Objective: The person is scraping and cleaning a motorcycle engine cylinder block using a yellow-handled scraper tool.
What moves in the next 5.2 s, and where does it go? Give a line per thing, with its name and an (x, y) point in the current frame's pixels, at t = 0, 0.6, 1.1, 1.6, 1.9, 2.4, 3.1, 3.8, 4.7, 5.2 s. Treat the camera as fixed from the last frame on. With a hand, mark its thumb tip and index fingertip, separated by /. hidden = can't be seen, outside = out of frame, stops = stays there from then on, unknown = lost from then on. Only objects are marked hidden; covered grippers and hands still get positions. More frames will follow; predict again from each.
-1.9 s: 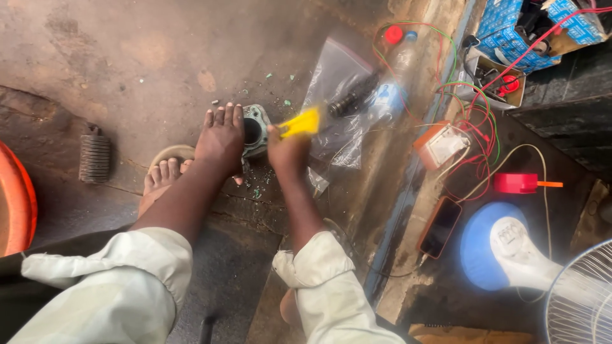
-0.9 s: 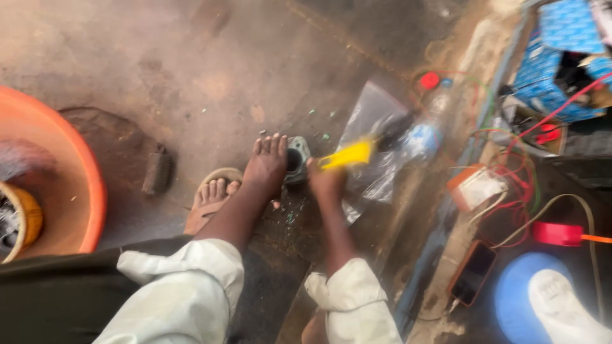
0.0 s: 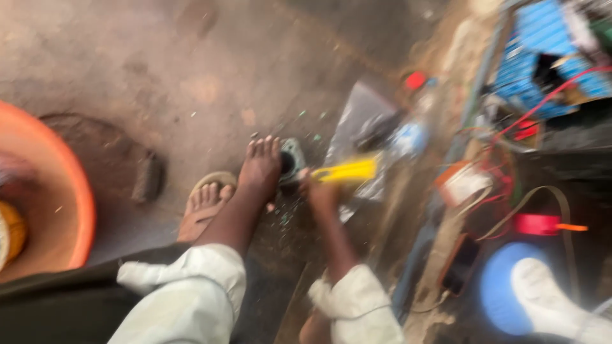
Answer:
yellow-handled scraper: (339, 172) (328, 175) (329, 170) (328, 170) (323, 168) (324, 169) (333, 164) (324, 158) (330, 162) (334, 156)
right hand: (308, 170)/(309, 176) (295, 173)/(301, 181) (299, 166)/(305, 178) (296, 170)/(297, 175) (293, 172)/(295, 179) (292, 172)/(294, 176) (302, 166)/(304, 174) (295, 168)/(305, 175) (298, 168)/(300, 173) (305, 162)/(307, 167)

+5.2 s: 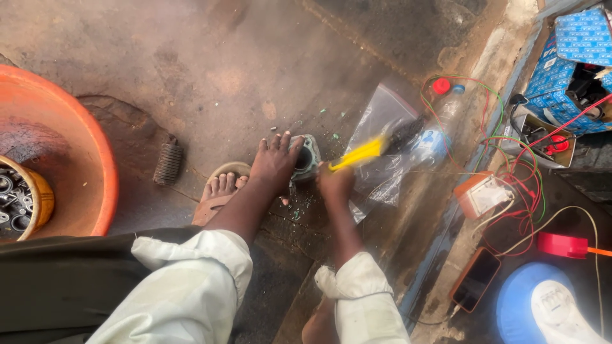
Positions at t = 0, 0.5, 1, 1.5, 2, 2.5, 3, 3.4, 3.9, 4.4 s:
yellow-handled scraper: (351, 158) (345, 165) (364, 151) (291, 155) (239, 120) (232, 149) (235, 135) (234, 153) (232, 148) (229, 137)
left hand: (284, 201)/(300, 134) (285, 202)/(301, 135) (297, 174)/(295, 143) (307, 117)/(306, 137) (276, 113)/(272, 120) (269, 142)/(273, 138) (270, 140)/(276, 142) (271, 162)/(276, 163) (277, 143)/(275, 146) (269, 137)/(268, 141)
right hand: (321, 161)/(322, 167) (314, 169)/(317, 170) (339, 153)/(340, 153) (303, 161)/(307, 114) (300, 178)/(315, 136) (299, 174)/(302, 142) (298, 172)/(306, 139) (299, 171)/(307, 139) (303, 173)/(310, 141) (305, 173)/(312, 142)

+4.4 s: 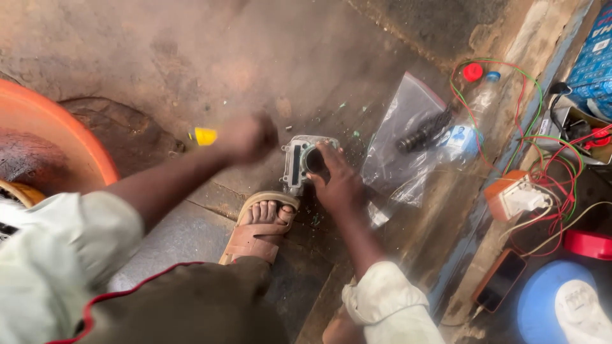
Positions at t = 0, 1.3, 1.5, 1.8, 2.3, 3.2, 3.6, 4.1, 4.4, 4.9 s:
yellow-handled scraper: (225, 139) (228, 152) (235, 171) (236, 170) (233, 133) (248, 146) (249, 144) (253, 138) (256, 137) (254, 132)
left hand: (271, 137)/(270, 142) (264, 137)/(260, 142) (281, 171)/(278, 171) (286, 173)/(281, 172) (280, 127)/(279, 128) (296, 142)/(296, 141) (293, 140)/(291, 136) (301, 120)/(301, 125) (301, 132)/(303, 129) (295, 115)/(295, 114)
right hand: (311, 176)/(319, 143) (311, 176)/(320, 142) (311, 175)/(320, 141) (312, 174)/(321, 142) (312, 176)/(322, 141) (311, 177)/(322, 143) (311, 174)/(322, 140) (310, 178)/(329, 144) (312, 180)/(331, 146) (311, 180)/(336, 143)

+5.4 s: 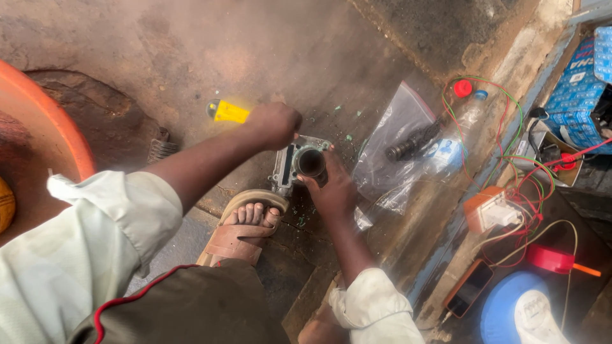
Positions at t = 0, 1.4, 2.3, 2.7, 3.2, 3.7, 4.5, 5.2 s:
yellow-handled scraper: (249, 118) (265, 94) (267, 92) (260, 92) (256, 86) (259, 98) (257, 90) (301, 155)
left hand: (292, 134)/(291, 134) (302, 137)/(299, 128) (294, 135)/(295, 130) (295, 134)/(295, 126) (297, 132)/(295, 122) (297, 138)/(293, 126) (300, 126)/(294, 118) (328, 144)/(327, 136)
right hand: (300, 178)/(329, 150) (300, 177)/(328, 149) (300, 178)/(328, 151) (300, 179)/(328, 151) (300, 179)/(329, 150) (299, 179)/(329, 150) (302, 178)/(330, 149) (350, 155)/(354, 138)

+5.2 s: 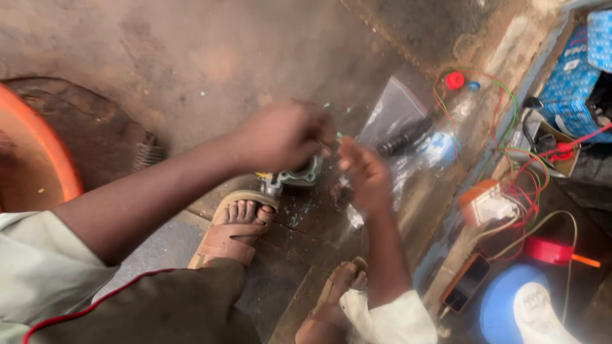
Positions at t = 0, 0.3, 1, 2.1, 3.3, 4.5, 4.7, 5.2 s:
yellow-handled scraper: (292, 161) (346, 188) (329, 192) (327, 184) (335, 186) (329, 190) (319, 197) (320, 190)
metal engine cylinder block: (294, 168) (294, 168) (299, 163) (298, 157) (294, 143) (287, 147) stops
left hand: (318, 148)/(317, 140) (336, 165)/(332, 154) (285, 167)/(314, 137) (289, 184)/(297, 130) (306, 120)/(279, 116) (295, 120)/(285, 115) (298, 116)/(289, 112) (300, 116)/(289, 111)
right hand: (342, 158)/(347, 140) (348, 160)/(334, 171) (329, 166)/(331, 164) (322, 168)/(323, 165) (316, 157)/(318, 148) (320, 164)/(321, 152) (310, 171)/(310, 165) (314, 156)/(312, 160)

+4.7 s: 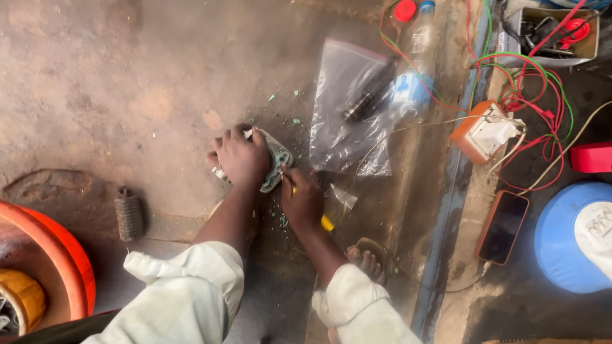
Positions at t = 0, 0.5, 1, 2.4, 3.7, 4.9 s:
right hand: (285, 177)/(284, 171) (286, 160)/(288, 164) (286, 173)/(285, 169) (285, 168)/(284, 161) (285, 173)/(282, 164) (282, 184)/(281, 176)

